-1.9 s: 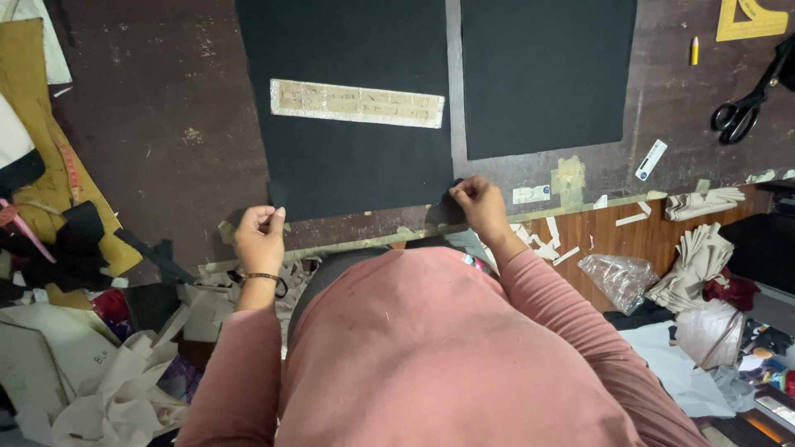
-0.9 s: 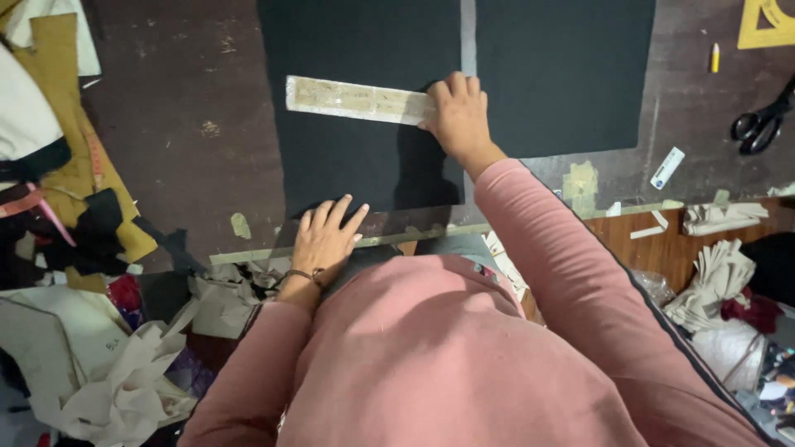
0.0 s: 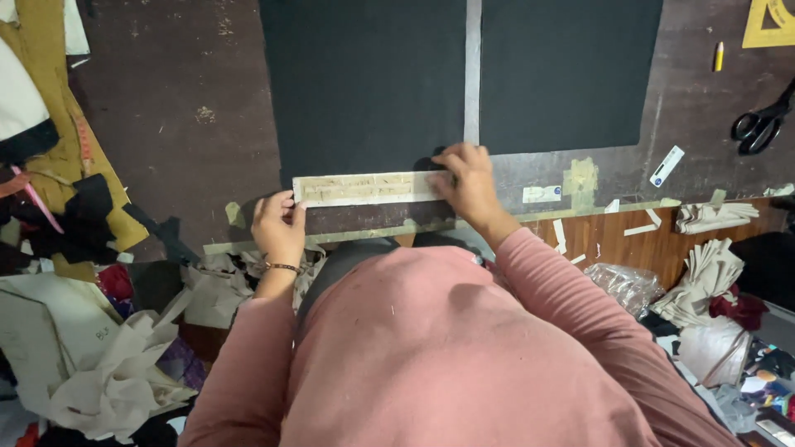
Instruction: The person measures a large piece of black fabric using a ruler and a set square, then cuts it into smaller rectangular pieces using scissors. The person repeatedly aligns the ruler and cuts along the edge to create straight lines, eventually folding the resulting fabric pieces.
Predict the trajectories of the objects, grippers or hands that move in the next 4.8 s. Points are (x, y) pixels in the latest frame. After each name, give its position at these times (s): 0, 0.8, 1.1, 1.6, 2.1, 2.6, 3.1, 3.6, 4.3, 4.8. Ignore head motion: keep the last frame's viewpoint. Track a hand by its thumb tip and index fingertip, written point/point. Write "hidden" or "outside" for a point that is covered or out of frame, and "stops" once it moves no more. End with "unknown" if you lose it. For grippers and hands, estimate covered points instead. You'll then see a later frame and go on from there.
left hand: (300, 204)/(290, 194) (300, 205)/(285, 194) (310, 212)/(319, 188) (341, 227)/(350, 202) (343, 224)/(352, 202) (343, 227)/(353, 205) (353, 223)/(363, 203) (368, 221)/(385, 198) stops
right hand: (436, 177)/(438, 163) (455, 189)/(470, 190) (455, 192)/(468, 191) (453, 191)/(468, 190) (454, 191)/(469, 191) (454, 191)/(469, 190) (455, 192)/(470, 190) (455, 190)/(471, 188) (457, 190)/(472, 190) (644, 158)/(649, 158)

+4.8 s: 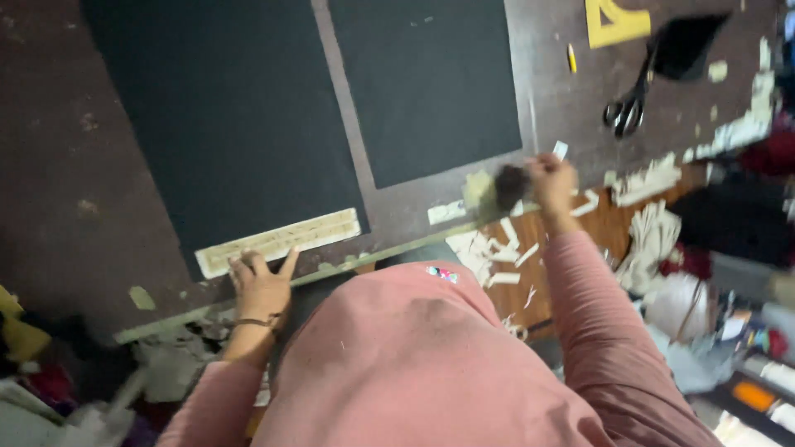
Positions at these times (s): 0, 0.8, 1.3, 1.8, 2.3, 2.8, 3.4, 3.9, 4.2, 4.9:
black tailor's scissors: (638, 89) (628, 92) (445, 181) (411, 191) (405, 191) (409, 186) (400, 190) (383, 197) (368, 199) (356, 206)
left hand: (280, 274)/(296, 250) (272, 308)/(298, 252) (301, 271)/(281, 251) (313, 257)/(267, 258) (311, 264)/(282, 253) (312, 257)/(275, 251) (311, 273)/(291, 249) (309, 280)/(306, 248) (308, 282)/(314, 247) (314, 274)/(311, 247)
right hand: (528, 160)/(533, 158) (616, 117)/(627, 108) (486, 199)/(473, 183) (442, 205)/(434, 188) (435, 206)/(435, 189) (439, 203)/(443, 185) (432, 197)/(431, 185) (407, 218)/(417, 194) (393, 223)/(404, 196) (381, 229)/(393, 201)

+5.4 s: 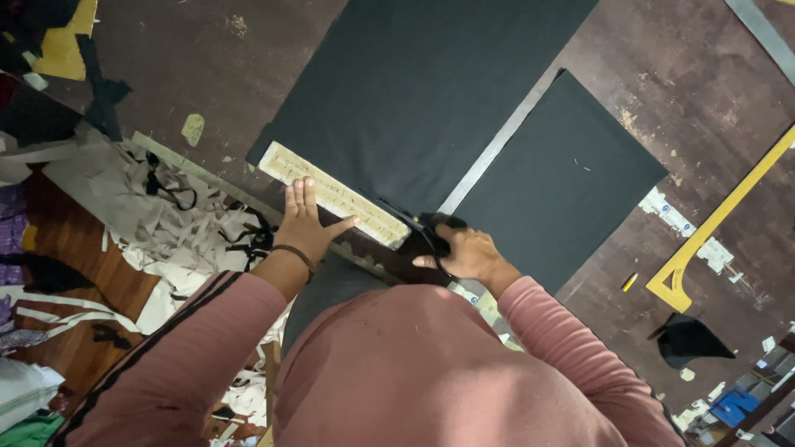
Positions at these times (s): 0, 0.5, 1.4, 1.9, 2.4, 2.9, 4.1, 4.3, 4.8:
black tailor's scissors: (417, 227) (410, 222) (394, 207) (381, 200) (364, 192) (351, 183) (342, 164) (442, 215) (539, 303)
left hand: (328, 241)/(357, 220) (318, 247)/(359, 220) (314, 245)/(357, 220) (310, 248)/(355, 218) (315, 255)/(351, 220) (321, 249)/(352, 219) (326, 235)/(351, 218) (313, 210)/(338, 197) (275, 170)/(253, 142)
right hand: (419, 261)/(439, 247) (409, 257)/(433, 245) (415, 241)/(414, 229) (404, 235)/(405, 223) (386, 228)/(386, 214) (379, 218)/(376, 207) (351, 208)/(366, 197) (424, 253)/(450, 254) (514, 308)/(523, 325)

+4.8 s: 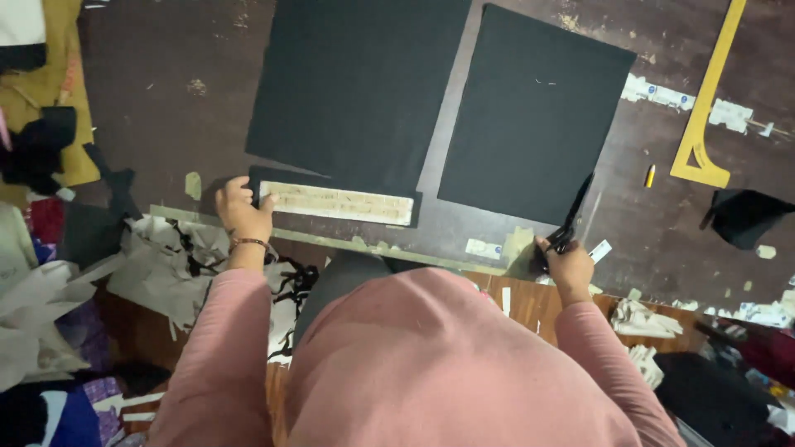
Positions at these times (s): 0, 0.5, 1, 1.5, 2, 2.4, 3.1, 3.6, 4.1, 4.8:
white and tan ruler strip: (337, 204) (342, 207) (344, 212) (346, 213) (525, 175) stops
narrow black fabric rectangle: (335, 196) (338, 195) (316, 186) (329, 189) (308, 192) (303, 202) (319, 199) (309, 182) (335, 129) (334, 125)
left hand: (276, 197)/(248, 180) (270, 201)/(261, 195) (258, 195)/(256, 187) (259, 191)/(255, 181) (260, 221)/(274, 215) (247, 219)/(265, 218) (257, 219)/(275, 219) (240, 130)/(234, 139) (262, 102)/(253, 77) (252, 126)/(240, 98)
right hand: (545, 239)/(562, 254) (401, 204)/(402, 198) (382, 197)/(388, 195) (365, 226)/(364, 210) (375, 216)/(368, 179) (355, 190)/(353, 178) (372, 250)/(373, 215) (399, 215)/(400, 201) (420, 149)/(427, 148) (417, 167)/(429, 160)

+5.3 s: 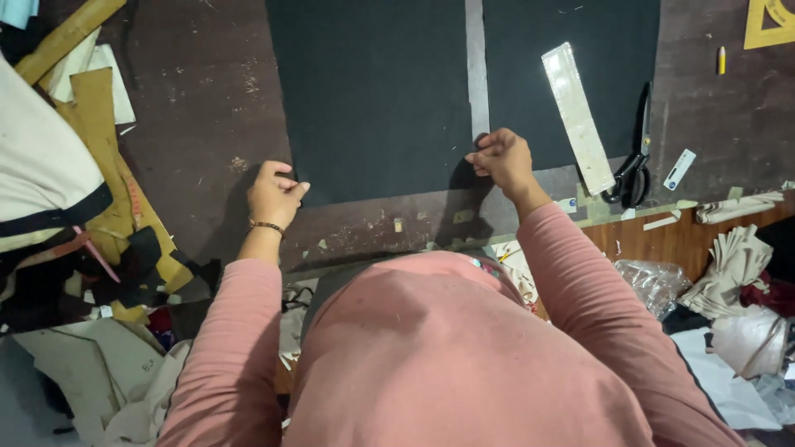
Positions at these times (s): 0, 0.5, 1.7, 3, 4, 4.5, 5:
black tailor's scissors: (640, 153) (640, 153) (640, 153) (611, 149) (521, 149) (493, 149) (488, 148)
narrow black fabric rectangle: (383, 154) (381, 153) (382, 153) (383, 192) stops
left hand: (303, 187)/(289, 172) (304, 186)/(293, 176) (304, 186)/(294, 179) (431, 176)/(391, 151) (445, 177)/(395, 150) stops
right hand: (471, 159)/(481, 147) (470, 159)/(482, 148) (469, 160)/(481, 149) (610, 181)/(611, 161) (542, 175)/(553, 158) (515, 176)/(530, 157) (502, 171)/(515, 154)

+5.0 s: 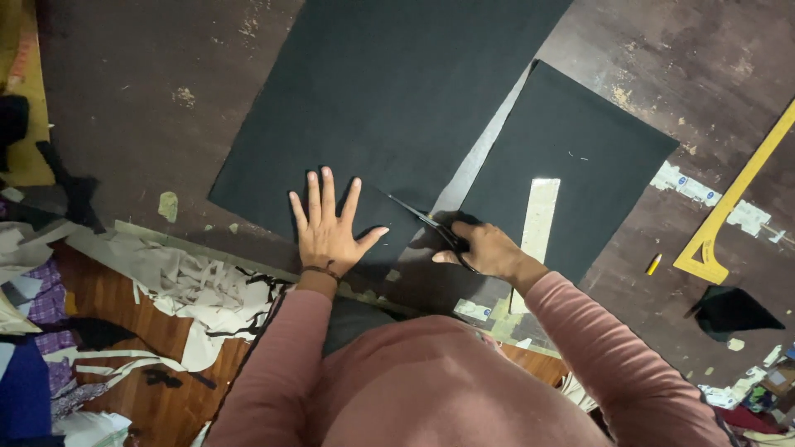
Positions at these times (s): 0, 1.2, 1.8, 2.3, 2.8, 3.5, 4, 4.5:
black tailor's scissors: (439, 228) (383, 196) (360, 179) (338, 166) (312, 150) (434, 221) (482, 253) (484, 252)
left hand: (384, 229)/(357, 179) (381, 225)/(337, 175) (368, 215)/(338, 174) (365, 215)/(336, 174) (364, 213)/(333, 173) (307, 197)/(296, 168) (243, 172)/(220, 156) (231, 176)/(220, 159)
right hand: (438, 259)/(458, 248) (390, 235)/(415, 222) (387, 217)/(389, 205) (364, 204)/(372, 196) (351, 188)/(339, 178) (409, 243)/(442, 241) (425, 268)/(446, 272) (381, 250)/(398, 253)

